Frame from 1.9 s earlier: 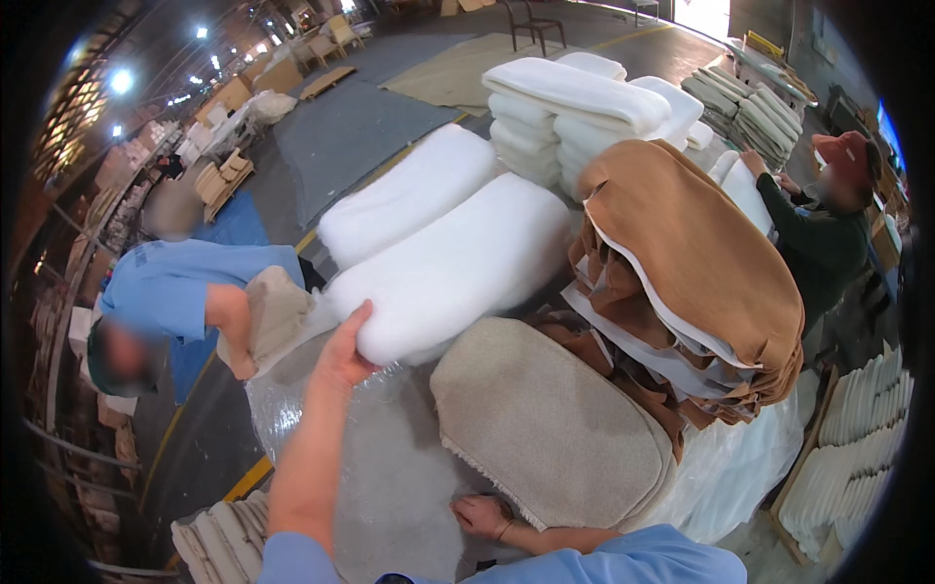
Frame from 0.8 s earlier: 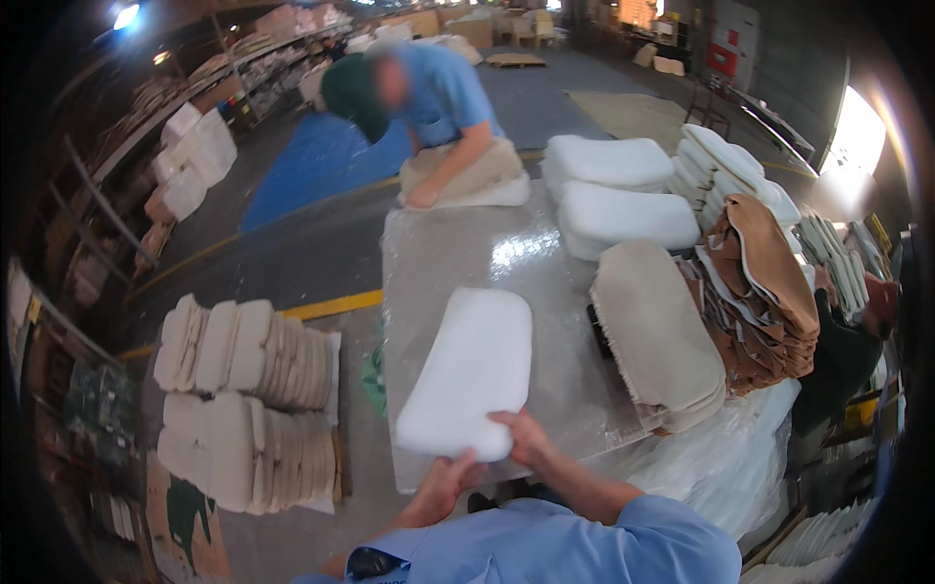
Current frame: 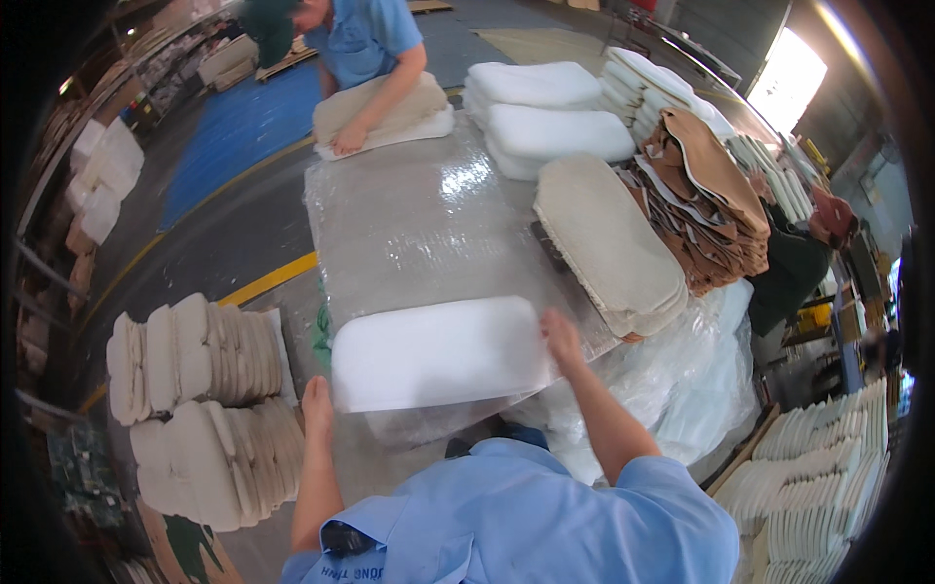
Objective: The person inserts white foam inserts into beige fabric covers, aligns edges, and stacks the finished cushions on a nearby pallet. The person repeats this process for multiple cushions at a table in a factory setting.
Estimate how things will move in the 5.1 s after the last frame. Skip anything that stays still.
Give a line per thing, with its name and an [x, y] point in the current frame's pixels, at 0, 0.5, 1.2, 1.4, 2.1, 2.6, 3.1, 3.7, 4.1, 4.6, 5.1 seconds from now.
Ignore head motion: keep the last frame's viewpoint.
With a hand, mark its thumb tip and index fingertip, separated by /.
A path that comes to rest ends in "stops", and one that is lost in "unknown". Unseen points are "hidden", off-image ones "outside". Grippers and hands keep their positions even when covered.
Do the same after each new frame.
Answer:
white foam insert: [438, 353] [475, 342] [471, 343] [491, 321] [611, 251] [602, 263] [624, 273] [633, 281] [620, 284] [621, 316] [578, 345]
beige fabric cover: [606, 238] [606, 238] [606, 238] [606, 238] [606, 238] [606, 238] [606, 238] [612, 242] [602, 241] [614, 181] [573, 187]
left hand: [323, 371]/[324, 369] [335, 358]/[347, 369] [335, 318]/[349, 333] [323, 317]/[340, 328] [421, 356]/[404, 323] [473, 371]/[455, 343] [472, 352]/[459, 335] [469, 340]/[460, 322] [468, 349]/[458, 326] [460, 369]/[458, 350] [454, 380]/[455, 362]
right hand: [545, 309]/[544, 313] [556, 351]/[551, 354] [549, 303]/[543, 318] [549, 292]/[534, 304] [564, 312]/[557, 325] [607, 223]/[616, 215] [629, 199]/[630, 199] [636, 195]/[637, 195] [621, 195]/[623, 198] [615, 138]/[610, 133] [581, 129]/[572, 120]

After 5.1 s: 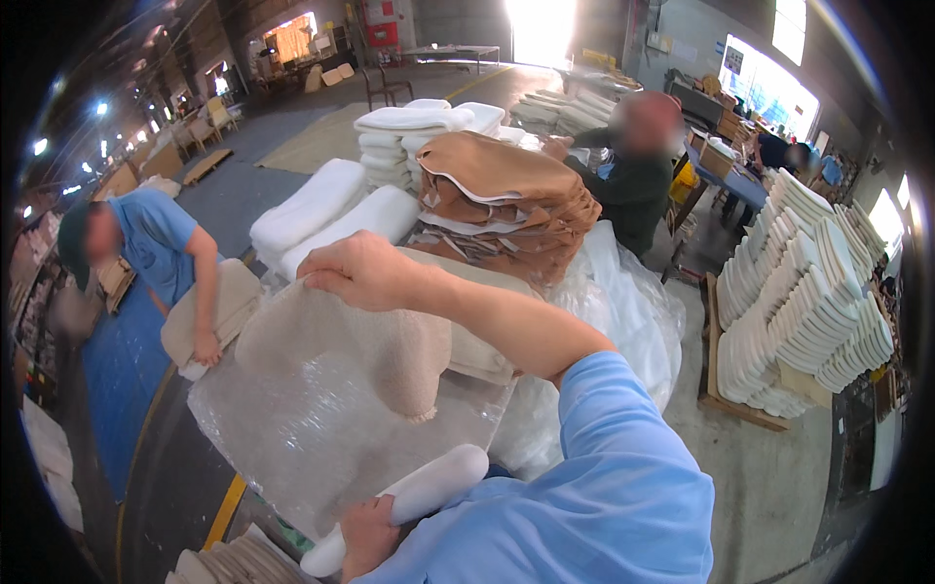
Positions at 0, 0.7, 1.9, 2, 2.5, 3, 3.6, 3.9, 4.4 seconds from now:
white foam insert: [400, 504] [406, 485] stops
beige fabric cover: [348, 336] [324, 378] [348, 385] [350, 394] [331, 395] [332, 409] [351, 430] [333, 427] [469, 495]
left hand: [399, 518]/[389, 504] [288, 416]/[288, 405] [272, 412]/[277, 407] [284, 419]/[289, 413] [246, 416]/[268, 386] [276, 434]/[289, 398] [304, 465]/[316, 421] [244, 468]/[257, 431] [333, 483]/[335, 454]
right hand: [319, 282]/[310, 276] [331, 318]/[326, 302] [391, 340]/[380, 340] [380, 347]/[371, 348] [354, 345]/[352, 353] [350, 342]/[348, 351] [351, 351]/[349, 358] [390, 367]/[390, 370] [379, 430]/[396, 438]

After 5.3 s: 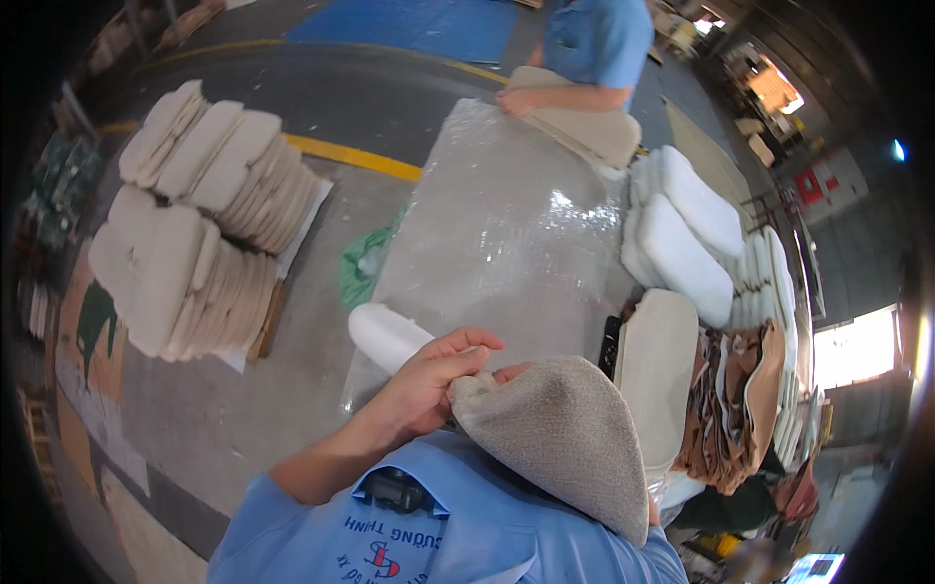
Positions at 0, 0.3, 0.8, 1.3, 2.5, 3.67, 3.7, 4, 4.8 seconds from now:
white foam insert: [397, 343] [397, 343] [397, 343] [397, 343] [561, 454] [540, 454] [540, 454] [534, 453] [491, 441]
beige fabric cover: [558, 435] [552, 434] [517, 395] [488, 363] [445, 374] [450, 372] [444, 372] [435, 396] [417, 425]
left hand: [480, 348]/[496, 344] [451, 381]/[477, 382] [403, 354]/[432, 354] [378, 328]/[396, 327] [367, 339]/[383, 305] [361, 341]/[377, 317] [359, 339]/[377, 317] [341, 330]/[357, 311] [336, 245]/[355, 236]
right hand: [508, 398]/[487, 386] [492, 380]/[471, 371] [467, 354]/[449, 347] [441, 318]/[432, 312] [558, 467]/[544, 413] [551, 467]/[560, 455] [547, 470]/[555, 457] [519, 516]/[525, 503] [455, 504]/[461, 491]

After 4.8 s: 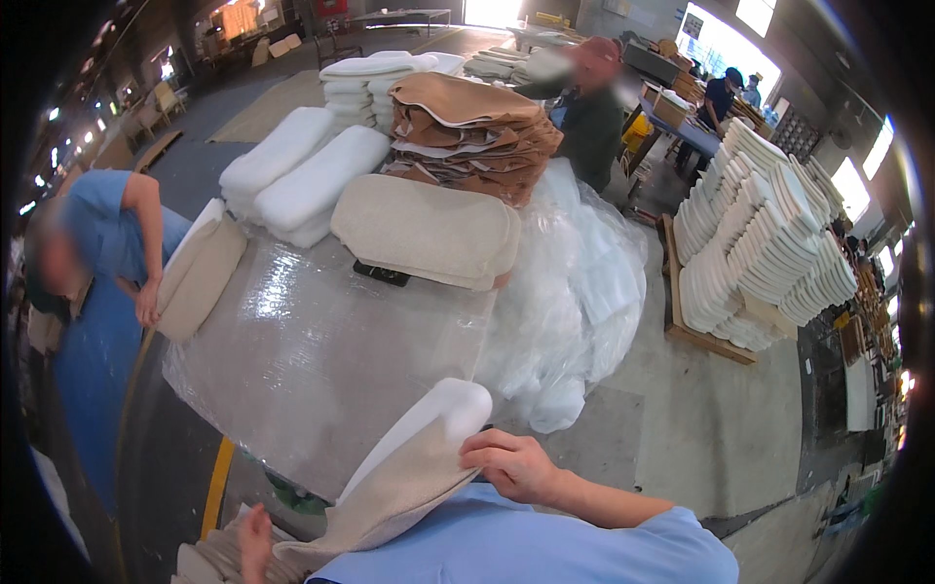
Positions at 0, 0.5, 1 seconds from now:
white foam insert: [416, 431] [438, 413] [449, 436]
left hand: [275, 520]/[269, 503] [390, 457]/[391, 440] [396, 459]/[404, 440]
right hand: [485, 464]/[463, 464] [501, 430]/[488, 396] [475, 435]/[469, 396]

